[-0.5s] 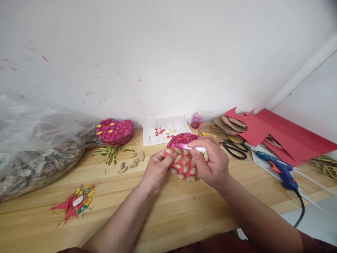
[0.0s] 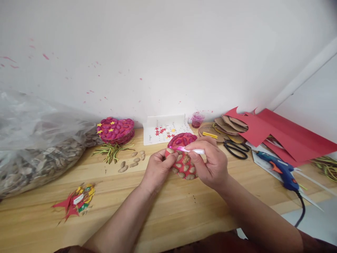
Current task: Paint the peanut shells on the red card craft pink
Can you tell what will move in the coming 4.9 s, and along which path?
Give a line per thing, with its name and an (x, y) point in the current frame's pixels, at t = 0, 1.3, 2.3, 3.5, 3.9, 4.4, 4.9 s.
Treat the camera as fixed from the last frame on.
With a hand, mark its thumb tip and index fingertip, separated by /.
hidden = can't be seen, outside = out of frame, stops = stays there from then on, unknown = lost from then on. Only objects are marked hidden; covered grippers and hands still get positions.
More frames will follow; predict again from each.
red card disc with peanut shells: (183, 163) (185, 161) (186, 163) (185, 158) (186, 158) (185, 153) (182, 150)
white paintbrush with pink tip: (190, 150) (196, 145) (193, 148) (199, 113) (203, 110) (217, 115) (208, 138)
right hand: (191, 152)/(187, 150) (196, 147)/(192, 145) (195, 147)/(191, 145) (198, 113)/(199, 116) (201, 110)/(201, 113) (223, 107)/(216, 112) (211, 138)/(208, 137)

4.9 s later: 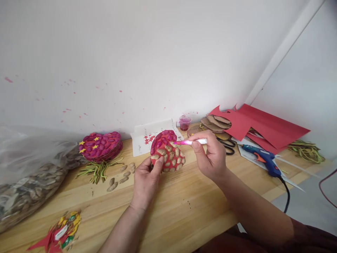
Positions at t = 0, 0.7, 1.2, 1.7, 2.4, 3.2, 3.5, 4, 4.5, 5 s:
red card disc with peanut shells: (170, 157) (169, 158) (169, 159) (169, 158) (169, 160) (166, 163) stops
white paintbrush with pink tip: (191, 142) (192, 143) (189, 145) (188, 145) (186, 149) (181, 153) (181, 153) (181, 154) (181, 154) (183, 150)
left hand: (165, 158)/(165, 163) (167, 160)/(161, 170) (165, 160)/(162, 169) (164, 161)/(162, 169) (163, 160)/(162, 168) (159, 159)/(157, 167) (160, 159)/(158, 167) (157, 158)/(156, 165) stops
right hand: (194, 142)/(190, 141) (193, 143)/(189, 142) (191, 145)/(187, 145) (190, 145)/(186, 146) (187, 149)/(184, 149) (182, 154)/(181, 157) (182, 154)/(179, 156) (181, 155)/(179, 158) (182, 154)/(179, 156) (184, 151)/(181, 153)

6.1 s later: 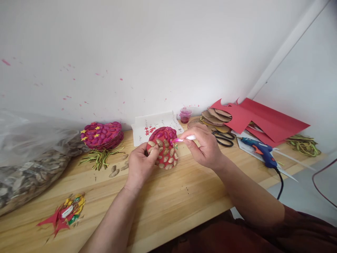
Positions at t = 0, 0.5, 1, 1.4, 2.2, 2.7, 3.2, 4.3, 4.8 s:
white paintbrush with pink tip: (184, 139) (183, 138) (185, 138) (183, 141) (186, 138) (185, 138) (189, 134) (194, 129) (194, 130)
left hand: (159, 147)/(154, 155) (159, 147)/(155, 155) (159, 146)/(154, 155) (159, 147)/(155, 154) (156, 143)/(154, 150) (155, 143)/(154, 150) (157, 142)/(150, 150) (158, 145)/(150, 151) (158, 143)/(149, 153)
right hand: (185, 139)/(182, 141) (185, 139)/(182, 141) (185, 138)/(182, 141) (183, 141)/(181, 143) (188, 136)/(185, 140) (187, 137)/(185, 140) (192, 131)/(190, 133) (202, 126)/(196, 128) (201, 126)/(196, 128)

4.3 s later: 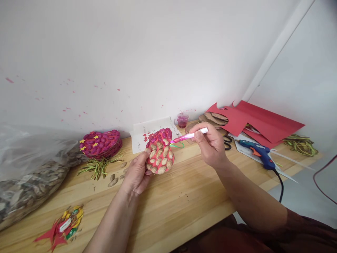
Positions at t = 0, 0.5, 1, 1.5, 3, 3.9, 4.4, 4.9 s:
white paintbrush with pink tip: (189, 136) (189, 136) (189, 136) (187, 139) (184, 145) (184, 142) (188, 140) (188, 140)
left hand: (156, 152)/(148, 158) (156, 150)/(148, 160) (156, 147)/(153, 154) (153, 147)/(152, 152) stops
right hand: (196, 132)/(192, 135) (195, 132)/(191, 135) (194, 133)/(190, 133) (191, 138)/(186, 138) (186, 143)/(183, 145) (190, 140)/(186, 141) (193, 138)/(188, 138) (193, 137)/(189, 138)

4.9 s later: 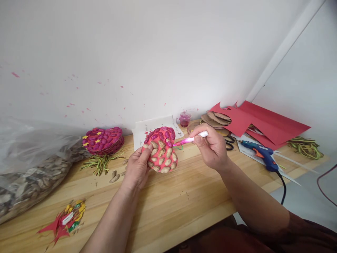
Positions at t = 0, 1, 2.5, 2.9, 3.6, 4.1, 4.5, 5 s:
left hand: (157, 145)/(155, 149) (157, 145)/(156, 148) (157, 146)/(156, 152) (157, 146)/(156, 149) (159, 147)/(157, 152) (159, 147)/(156, 155) stops

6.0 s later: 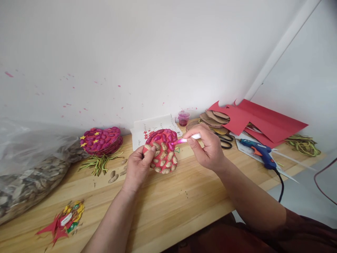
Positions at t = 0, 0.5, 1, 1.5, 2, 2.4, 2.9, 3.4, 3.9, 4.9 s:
white paintbrush with pink tip: (187, 140) (187, 141) (190, 137) (194, 136) (192, 136) (192, 137) (191, 138) (192, 138) (191, 137) (186, 141)
left hand: (156, 147)/(154, 155) (156, 147)/(155, 155) (158, 147)/(155, 154) (157, 147)/(155, 152) (157, 147)/(155, 154) (157, 147)/(156, 153) (157, 146)/(155, 147) (154, 145)/(153, 146) (154, 144)/(153, 146) (156, 145)/(152, 152)
right hand: (189, 138)/(186, 141) (189, 139)/(186, 140) (193, 136)/(189, 138) (197, 135)/(193, 136) (196, 135)/(192, 137) (194, 136)/(191, 139) (194, 137)/(190, 139) (195, 137)/(191, 138) (194, 137)/(190, 138) (189, 140)/(185, 143)

